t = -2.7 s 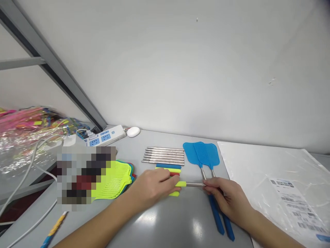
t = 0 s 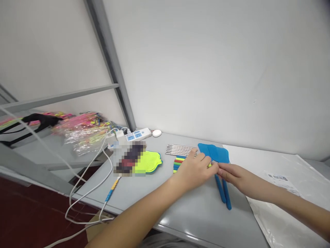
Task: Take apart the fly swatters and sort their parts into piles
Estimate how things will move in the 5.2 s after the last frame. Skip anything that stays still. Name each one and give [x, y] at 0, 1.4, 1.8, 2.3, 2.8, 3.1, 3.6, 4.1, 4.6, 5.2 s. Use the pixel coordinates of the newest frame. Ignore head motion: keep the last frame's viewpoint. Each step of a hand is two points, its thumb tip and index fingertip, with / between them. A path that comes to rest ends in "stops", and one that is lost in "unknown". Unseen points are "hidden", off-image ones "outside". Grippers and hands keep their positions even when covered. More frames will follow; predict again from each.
neon yellow handle grip: [209, 165] [173, 200] [186, 194] [183, 174] [184, 175] [185, 178] stops
telescopic metal rod: hidden [226, 153] [219, 164] [226, 148] [223, 148] [220, 150] [218, 151] [210, 164] [220, 167] [194, 153]
left hand: [210, 166]/[211, 166] [184, 182]/[176, 194] [188, 192]/[193, 193] [184, 177]/[184, 178] [185, 175]/[186, 171] [187, 176]/[189, 170] [203, 187]/[203, 169] [198, 172]/[197, 156] [195, 166]/[195, 172] [195, 175]/[193, 176]
right hand: [218, 168]/[222, 179] [230, 152]/[227, 152] [227, 160]/[222, 158] [231, 153]/[226, 152] [228, 154]/[225, 153] [226, 155]/[224, 154] [225, 156]/[223, 155] [221, 161]/[218, 159] [227, 167]/[227, 163] [192, 142]/[190, 140]

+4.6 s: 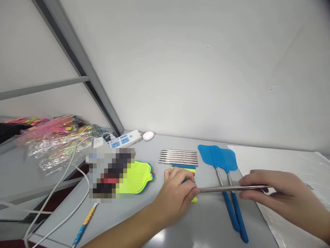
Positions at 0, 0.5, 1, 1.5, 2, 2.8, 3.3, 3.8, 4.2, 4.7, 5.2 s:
telescopic metal rod: [232, 189] [194, 170] [178, 156] [182, 141] [172, 146] [177, 149] stops
blue mesh swatter head: [225, 158] [225, 158] [225, 158] [225, 158] [225, 158] [225, 158] [225, 158] [225, 158] [225, 158] [224, 146] [221, 136]
metal rod with blue grip: [236, 205] [236, 205] [236, 205] [236, 205] [236, 205] [236, 205] [236, 205] [236, 205] [236, 205] [253, 197] [246, 181]
left hand: [195, 188]/[196, 194] [197, 204]/[193, 206] [197, 203]/[190, 207] [206, 214]/[194, 215] [206, 212]/[193, 210] [199, 226]/[198, 193] [191, 205]/[194, 181] [194, 205]/[197, 181] [195, 196]/[197, 179] [186, 180]/[188, 180] [184, 175]/[184, 182]
right hand: [243, 191]/[243, 183] [190, 157]/[187, 152] [177, 158]/[173, 143] [177, 140]/[174, 136] [172, 146]/[169, 144] [179, 147]/[177, 147] [229, 172]/[225, 171] [228, 170]/[224, 171] [225, 174]/[226, 165] [235, 166]/[235, 161] [232, 153]/[232, 151]

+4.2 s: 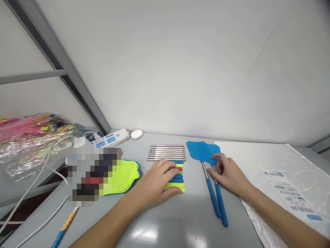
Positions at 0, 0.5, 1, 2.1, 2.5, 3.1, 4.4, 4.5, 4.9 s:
blue mesh swatter head: [209, 152] [210, 143] [207, 133] [159, 150] [162, 153] [165, 152] [135, 203] [126, 196] [123, 200]
metal rod with blue grip: [220, 198] [234, 189] [230, 175] [226, 198] [221, 187] [213, 176] [192, 201] [198, 181] [156, 194]
left hand: [181, 191]/[183, 174] [172, 176]/[174, 176] [170, 172]/[170, 178] [155, 137]/[157, 139] [158, 141]/[158, 143] [159, 140]/[159, 142] [108, 197]/[99, 215] [106, 189]/[109, 197] [102, 190]/[114, 191]
right hand: [210, 168]/[212, 160] [219, 160]/[219, 155] [216, 148]/[216, 147] [242, 183]/[245, 166] [236, 169]/[236, 155] [204, 169]/[196, 167] [179, 202]/[166, 198] [181, 192]/[166, 191] [145, 201]/[128, 196]

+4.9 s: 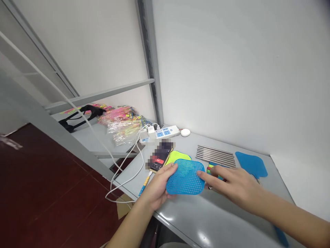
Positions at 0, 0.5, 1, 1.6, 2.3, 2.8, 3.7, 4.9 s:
blue mesh swatter head: [186, 177] [178, 160] stops
metal rod with blue grip: [237, 179] [207, 158] [209, 158] [212, 164] [217, 161] [268, 190] [251, 210] [246, 216]
left hand: [179, 164]/[181, 168] [182, 181]/[179, 165] [185, 178]/[186, 168] [186, 177]/[190, 166] [185, 178]/[188, 165] [249, 204]/[251, 203] [226, 201]/[235, 201] [227, 206]/[225, 208]
right hand: [214, 183]/[201, 174] [192, 162]/[183, 158] [192, 165]/[189, 162] [192, 168]/[189, 162] [204, 162]/[199, 160] [301, 167]/[285, 175] [302, 239]/[292, 236] [255, 224]/[269, 240]

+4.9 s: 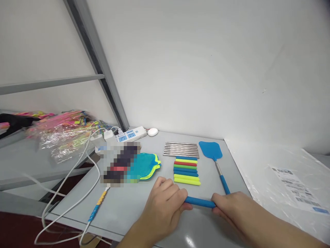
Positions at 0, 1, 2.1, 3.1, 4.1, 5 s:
metal rod with blue grip: [204, 203] [229, 172] [219, 207] [206, 184] [206, 183] [205, 179]
left hand: [186, 200]/[186, 202] [238, 181]/[224, 170] [230, 207]/[212, 222] [196, 190]/[192, 191] [196, 181]/[192, 178] [208, 177]/[194, 191]
right hand: [212, 208]/[223, 217] [233, 173]/[240, 191] [226, 199]/[236, 206] [210, 186]/[218, 194] [213, 186]/[224, 201] [213, 177]/[220, 178]

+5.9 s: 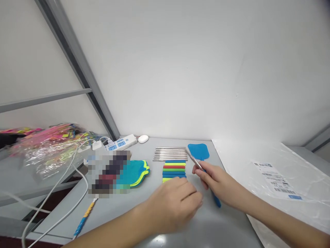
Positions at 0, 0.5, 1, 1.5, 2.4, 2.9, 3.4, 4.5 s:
metal rod with blue grip: [201, 169] [193, 187] [194, 181] [194, 179] [195, 174] [193, 173] [192, 159] [192, 169]
left hand: [196, 200]/[200, 199] [183, 186]/[179, 185] [185, 181]/[184, 180] [186, 178]/[182, 178] [188, 174]/[190, 172] [184, 176]/[184, 175] [186, 163]/[186, 163] [173, 163]/[176, 168]
right hand: [196, 169]/[196, 178] [195, 190]/[207, 198] [192, 181]/[199, 195] [192, 182]/[207, 190] [194, 175]/[200, 187] [191, 175]/[202, 182] [199, 158]/[203, 163] [197, 175]/[200, 179]

